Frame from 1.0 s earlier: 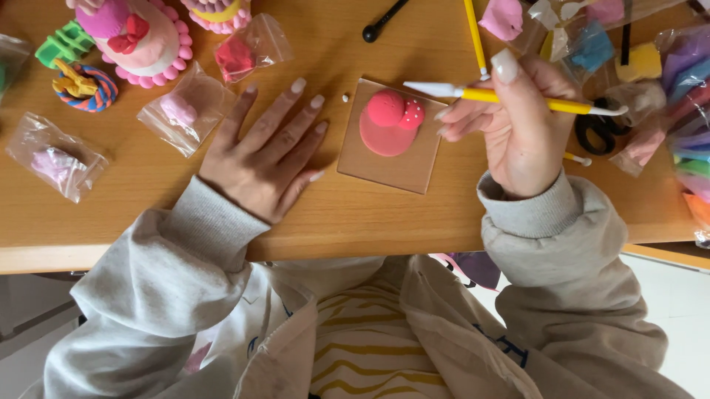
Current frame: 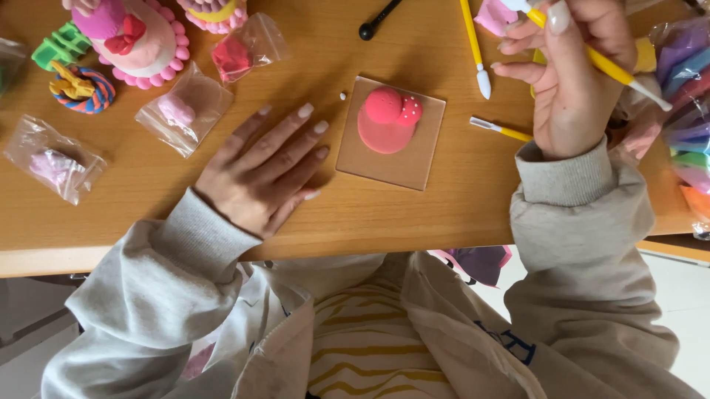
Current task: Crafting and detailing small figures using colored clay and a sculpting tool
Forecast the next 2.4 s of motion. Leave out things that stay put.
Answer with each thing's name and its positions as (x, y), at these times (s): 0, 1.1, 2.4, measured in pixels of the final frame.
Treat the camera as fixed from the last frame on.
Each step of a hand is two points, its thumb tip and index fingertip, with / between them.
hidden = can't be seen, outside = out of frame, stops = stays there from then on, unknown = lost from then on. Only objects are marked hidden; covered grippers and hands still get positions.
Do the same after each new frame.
yellow double-ended sculpting tool: (582, 49) (628, 37) (617, 48)
left hand: (316, 186)/(323, 145) (318, 193)/(331, 154) (341, 200)/(351, 152)
right hand: (555, 14)/(550, 5) (576, 3)/outside (556, 18)/(585, 14)

